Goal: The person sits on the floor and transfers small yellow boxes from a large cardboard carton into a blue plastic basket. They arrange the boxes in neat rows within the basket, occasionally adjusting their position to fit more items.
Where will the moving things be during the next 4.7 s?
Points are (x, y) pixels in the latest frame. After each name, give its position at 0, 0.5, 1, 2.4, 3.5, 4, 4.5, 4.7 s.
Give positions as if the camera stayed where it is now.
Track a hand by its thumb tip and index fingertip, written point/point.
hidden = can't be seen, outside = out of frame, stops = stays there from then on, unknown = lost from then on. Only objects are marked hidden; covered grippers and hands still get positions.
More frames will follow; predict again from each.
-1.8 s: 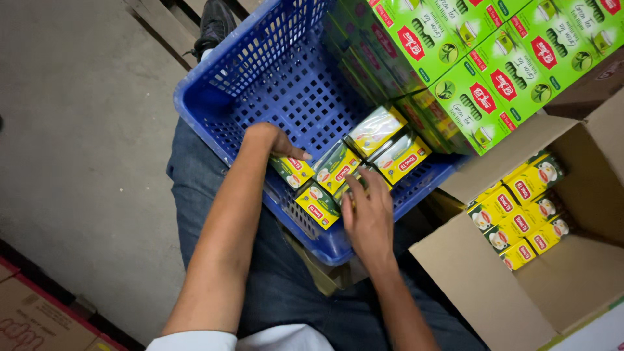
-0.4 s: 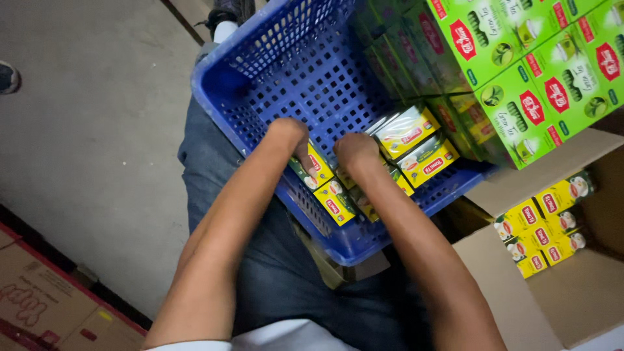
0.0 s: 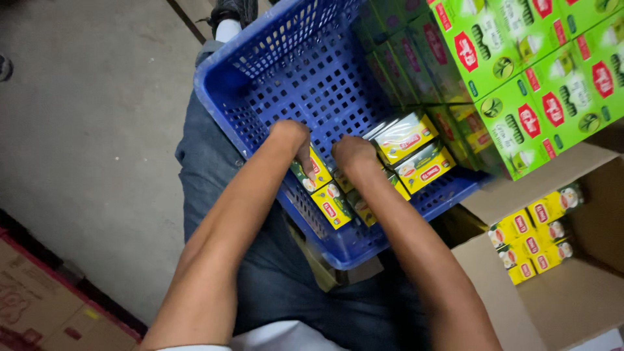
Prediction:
small yellow tea box: (406, 137) (406, 137) (406, 137) (375, 107) (372, 95) (329, 136) (316, 178) (314, 176)
left hand: (314, 177)/(300, 146) (310, 178)/(304, 145) (327, 178)/(319, 136) (374, 122)/(365, 95) (369, 121)/(359, 82) (312, 128)/(342, 117) (293, 190)/(331, 156) (305, 178)/(321, 147)
right hand: (345, 149)/(342, 155) (344, 162)/(344, 161) (330, 161)/(336, 160) (391, 125)/(389, 132) (395, 135)/(386, 121) (376, 161)/(367, 140) (333, 196)/(332, 171) (345, 210)/(338, 184)

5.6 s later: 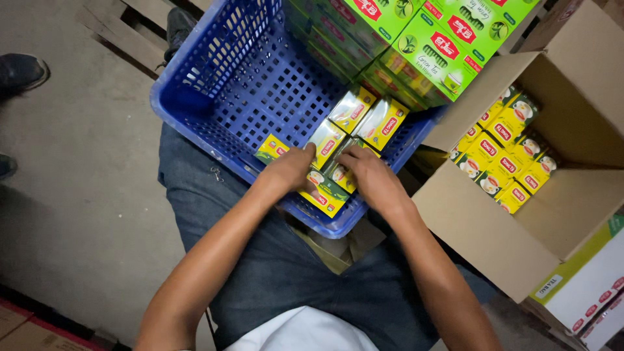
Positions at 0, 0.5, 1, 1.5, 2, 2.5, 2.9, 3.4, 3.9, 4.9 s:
small yellow tea box: (352, 108) (352, 108) (352, 108) (340, 122) (343, 123) (341, 118) (345, 117) (348, 109) (342, 111) (325, 123)
left hand: (319, 198)/(312, 159) (315, 201)/(308, 160) (307, 136)/(303, 128) (327, 154)/(312, 143) (331, 158)/(317, 154) (329, 150)/(320, 133) (334, 155)/(322, 130) (352, 145)/(331, 109) (352, 131)/(334, 104) (321, 147)/(314, 113)
right hand: (350, 175)/(338, 166) (344, 176)/(334, 167) (354, 135)/(345, 133) (339, 119)/(337, 108) (339, 117)/(339, 114) (339, 112)/(338, 112) (342, 106)/(339, 107) (351, 135)/(347, 125) (354, 116)/(346, 105) (348, 135)/(331, 107)

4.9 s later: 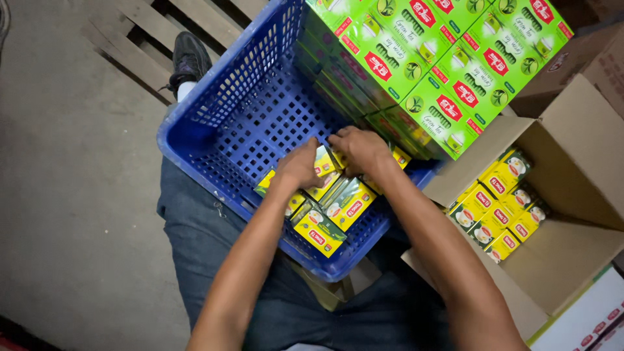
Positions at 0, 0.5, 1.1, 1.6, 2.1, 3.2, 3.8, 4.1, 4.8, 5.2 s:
small yellow tea box: (327, 161) (291, 138) (292, 139) (292, 139) (292, 139) (295, 141) (313, 153) (309, 157) (287, 139) (289, 132)
small yellow tea box: hidden (338, 134) (336, 145) (350, 147) stops
left hand: (322, 185)/(316, 151) (292, 154)/(308, 141) (341, 164)/(336, 127) (339, 161)/(345, 129) (347, 164)/(349, 135) (306, 140)/(274, 119) (323, 176)/(309, 135) (316, 179)/(306, 138) (301, 147)/(306, 130) (295, 142)/(278, 113)
right hand: (348, 174)/(333, 146) (329, 150)/(326, 117) (335, 139)/(349, 132) (379, 170)/(377, 148) (411, 179)/(398, 167) (396, 181)/(395, 168) (391, 183)/(394, 166) stops

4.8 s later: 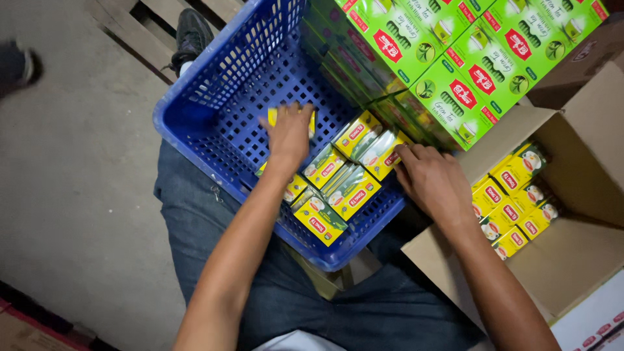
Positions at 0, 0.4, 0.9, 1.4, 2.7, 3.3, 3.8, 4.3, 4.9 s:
small yellow tea box: (292, 122) (294, 116) (294, 113) (317, 143) (328, 170) (327, 172) (335, 166) (329, 167) (329, 167)
left hand: (306, 131)/(312, 114) (299, 126)/(284, 95) (308, 136)/(295, 96) (309, 170)/(310, 125) (339, 157)/(345, 134) (367, 159)/(348, 128) (350, 159)/(342, 140) (368, 206)/(353, 170) (369, 207)/(354, 167)
right hand: (397, 172)/(400, 154) (397, 173)/(398, 156) (398, 172)/(398, 154) (396, 170)/(398, 151) (396, 171)/(396, 152) (397, 172)/(396, 153) (379, 166)/(369, 149) (391, 164)/(377, 150) (381, 158)/(374, 140)

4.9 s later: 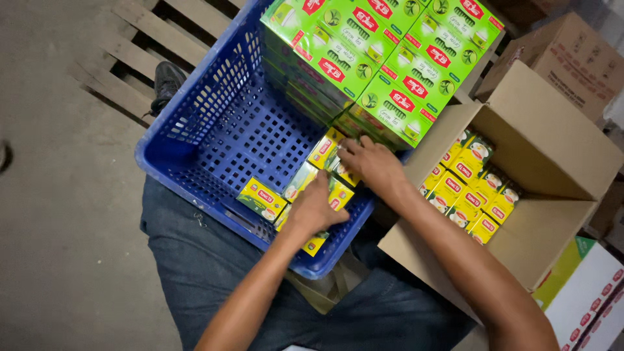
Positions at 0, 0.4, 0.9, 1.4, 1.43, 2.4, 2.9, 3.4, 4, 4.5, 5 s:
small yellow tea box: (302, 181) (310, 186) (312, 188) (309, 186) (309, 187) (309, 186) (297, 177) (292, 161) (313, 193) (306, 183) (307, 188)
small yellow tea box: (346, 168) (348, 163) (346, 158) (347, 162) (347, 162) (352, 166) (361, 158) (361, 158) (353, 169) stops
left hand: (343, 212)/(325, 179) (322, 208)/(310, 171) (324, 210)/(307, 172) (321, 207)/(302, 171) (321, 207)/(303, 171) (316, 211)/(302, 170) (285, 188)/(309, 159) (296, 164)/(285, 131) (318, 203)/(308, 175) (336, 212)/(327, 178) (314, 160)/(299, 150)
right hand: (350, 169)/(341, 153) (356, 179)/(350, 148) (333, 164)/(349, 138) (334, 159)/(360, 152) (335, 160)/(362, 150) (365, 154)/(350, 148) (302, 174)/(308, 151) (295, 180)/(307, 169) (364, 149)/(367, 134) (378, 163)/(378, 144) (470, 204)/(472, 193)

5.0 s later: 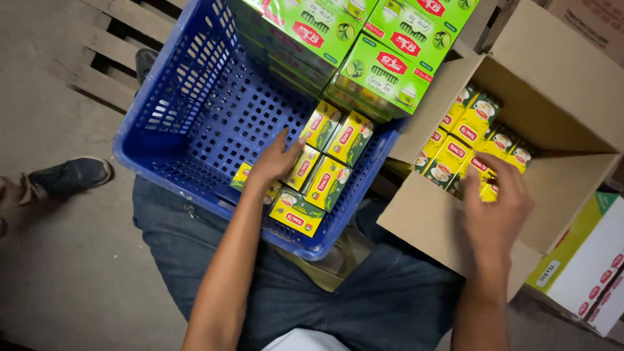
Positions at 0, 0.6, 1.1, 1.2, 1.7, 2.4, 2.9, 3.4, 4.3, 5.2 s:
small yellow tea box: (470, 173) (470, 173) (470, 173) (470, 173) (470, 173) (472, 175) (492, 180) (484, 195) (303, 132) (331, 126)
left hand: (304, 136)/(289, 127) (308, 128)/(301, 130) (304, 117)/(311, 127) (304, 118)/(305, 127) (308, 115)/(299, 124) (285, 180)/(283, 175) (284, 186)/(281, 176) (300, 180)/(301, 168) (303, 133)/(290, 105) (327, 112)/(318, 105)
right hand: (474, 168)/(475, 156) (488, 186)/(488, 183) (487, 187)/(484, 185) (486, 187)/(484, 185) (484, 194)/(489, 180) (478, 148)/(467, 151) (500, 169)/(500, 152) (514, 162)/(504, 147) (364, 133)/(368, 113) (456, 141)/(457, 131)

